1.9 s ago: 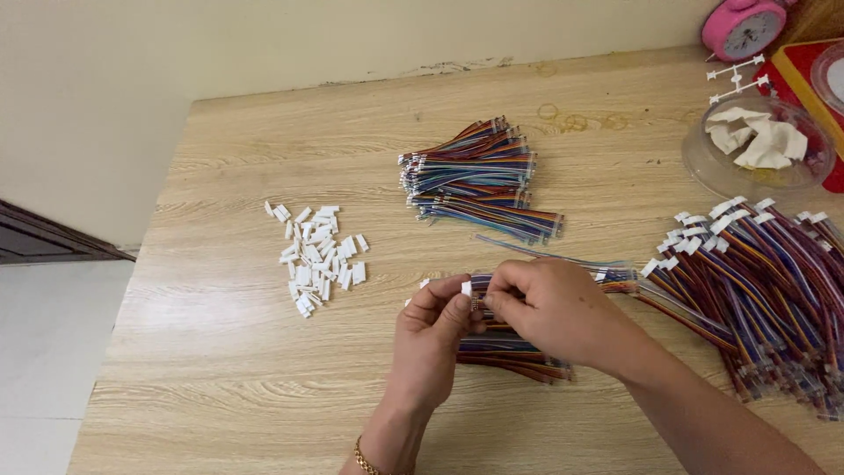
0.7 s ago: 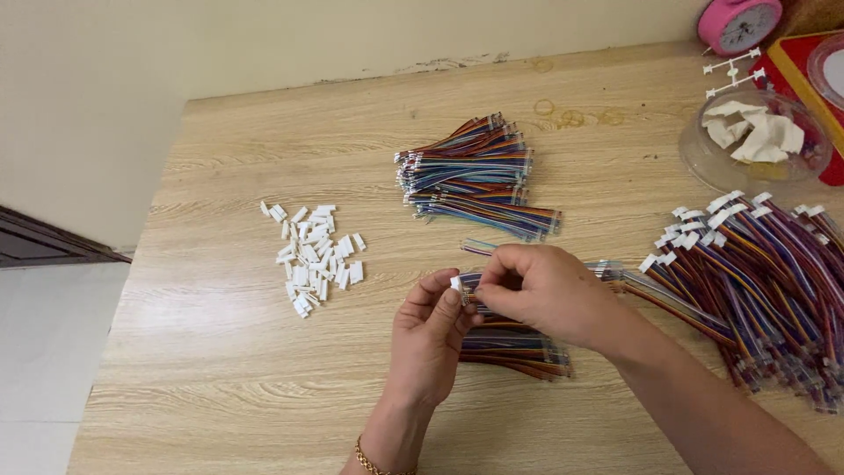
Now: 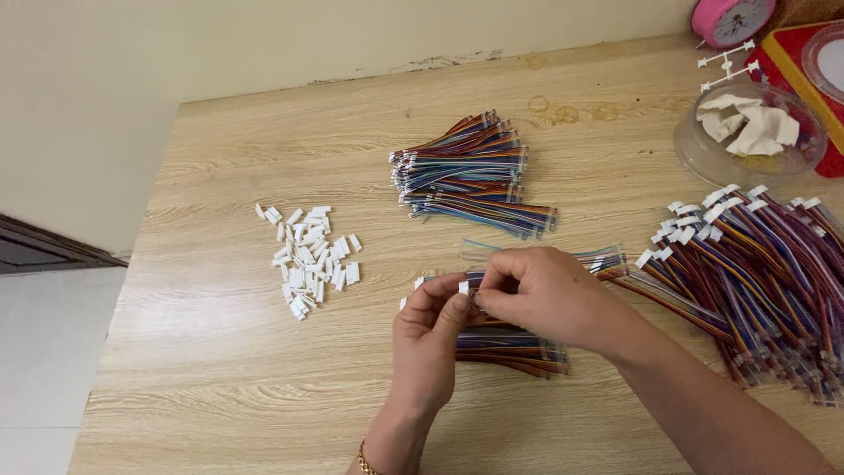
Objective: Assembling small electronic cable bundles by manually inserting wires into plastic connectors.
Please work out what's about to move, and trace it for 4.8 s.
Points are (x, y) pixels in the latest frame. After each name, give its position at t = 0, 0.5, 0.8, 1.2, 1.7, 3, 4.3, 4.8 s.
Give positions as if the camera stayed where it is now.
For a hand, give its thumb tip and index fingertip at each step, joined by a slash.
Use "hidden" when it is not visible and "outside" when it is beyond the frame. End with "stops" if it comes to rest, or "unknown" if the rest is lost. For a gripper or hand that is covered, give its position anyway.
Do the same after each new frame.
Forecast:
white plastic connector: (464, 288) (465, 287) (466, 282) (462, 284) (461, 281) (452, 274) stops
left hand: (462, 296)/(465, 278) (465, 297)/(469, 279) (469, 295)/(469, 277) (456, 290)/(462, 276) (460, 289)/(463, 275) (441, 276)/(452, 265) (445, 277)/(456, 266) (448, 281)/(455, 268)
right hand: (483, 302)/(492, 300) (483, 310)/(492, 305) (483, 301)/(491, 296) (476, 301)/(486, 300) (473, 294)/(484, 293) (477, 300)/(475, 277) (480, 296)/(489, 289) (472, 303)/(478, 290)

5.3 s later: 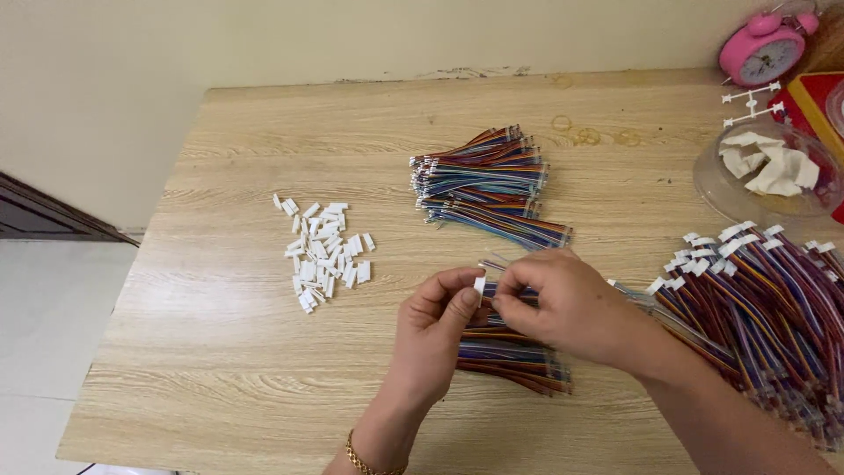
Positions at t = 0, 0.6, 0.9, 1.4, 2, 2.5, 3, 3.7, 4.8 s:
white plastic connector: (480, 286) (464, 283) (453, 278) (467, 286) (422, 274) (412, 281) hidden hidden hidden
multicolored wire strip: (562, 294) (550, 290) (538, 279) (548, 286) (489, 289) (488, 277) hidden hidden hidden
bunch of loose colored wires: (561, 280) (547, 279) (538, 267) (550, 276) (501, 271) (496, 218) (467, 253) (490, 274) (503, 282)
left hand: (474, 293)/(482, 278) (459, 288)/(467, 275) (446, 282)/(454, 267) (461, 291)/(467, 275) (420, 282)/(427, 265) (408, 284)/(405, 259) (505, 290)/(489, 269) (442, 259)/(451, 265) (471, 273)/(477, 274)
right hand: (499, 308)/(506, 301) (491, 292)/(497, 289) (492, 292)/(496, 273) (483, 308)/(495, 300) (487, 288)/(491, 271) (545, 251)/(537, 259) (520, 277)/(523, 285) (554, 288)/(550, 296) (490, 280)/(488, 276)

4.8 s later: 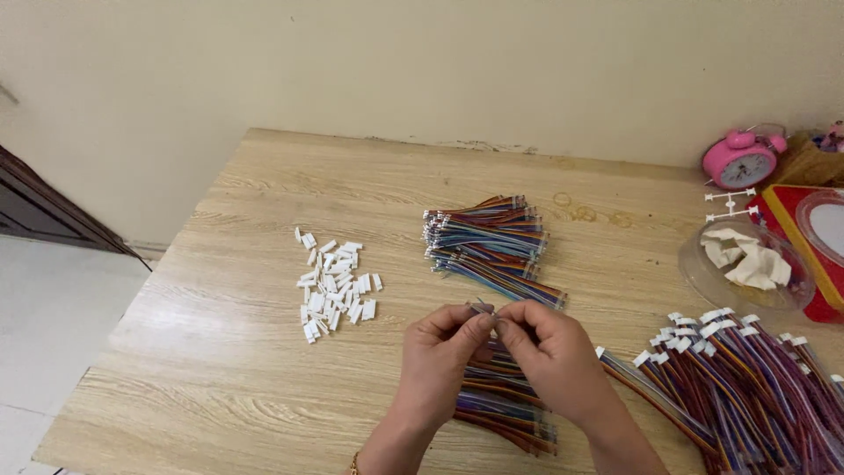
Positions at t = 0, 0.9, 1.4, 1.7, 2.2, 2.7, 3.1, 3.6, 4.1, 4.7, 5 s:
bunch of loose colored wires: (512, 330) (512, 334) (525, 341) (525, 338) (529, 337) (531, 334) (533, 336) (532, 338) stops
left hand: (483, 317)/(489, 319) (480, 314)/(486, 316) (482, 316)/(486, 321) (486, 321)/(489, 320) (467, 308)/(489, 326) (482, 317)/(492, 319) (479, 317)/(494, 320) (478, 317)/(490, 322) (466, 324)/(479, 301) (478, 331)/(489, 310) (486, 327)/(493, 325)
right hand: (500, 327)/(498, 323) (504, 332)/(498, 330) (513, 339)/(508, 337) (504, 338)/(498, 331) (507, 330)/(504, 334) (508, 330)/(508, 333) (508, 331)/(507, 332) (498, 334)/(495, 334) (507, 326)/(506, 334) (512, 332)/(506, 335) (507, 338)/(500, 337)

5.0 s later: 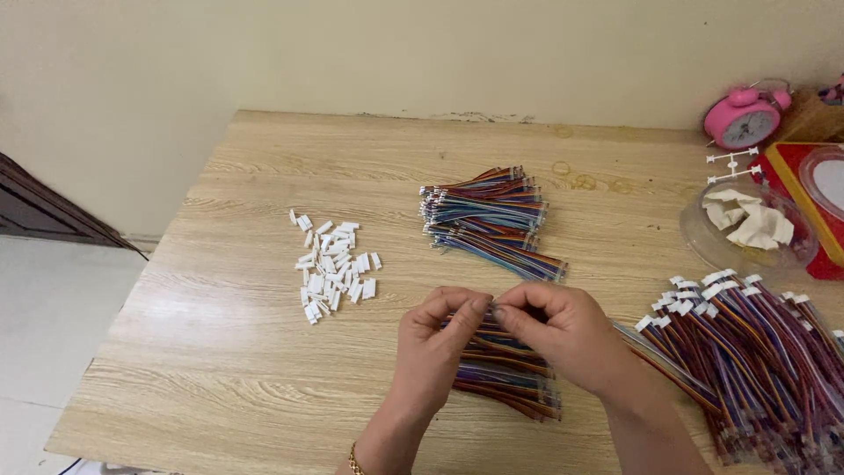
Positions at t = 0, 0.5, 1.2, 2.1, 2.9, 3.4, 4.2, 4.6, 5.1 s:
bunch of loose colored wires: (533, 317) (530, 320) (547, 317) (537, 327) (544, 334) (545, 333) (547, 332) (559, 335) (559, 332)
left hand: (480, 304)/(487, 302) (479, 303)/(487, 304) (464, 320)/(468, 325) (463, 316)/(473, 319) (466, 317)/(477, 316) (475, 319)/(484, 317) (475, 318)/(485, 314) (479, 318)/(490, 316) (481, 321)/(491, 320)
right hand: (502, 314)/(495, 314) (497, 314)/(493, 314) (513, 302)/(508, 306) (499, 323)/(503, 328) (498, 323)/(511, 324) (503, 322)/(513, 327) stops

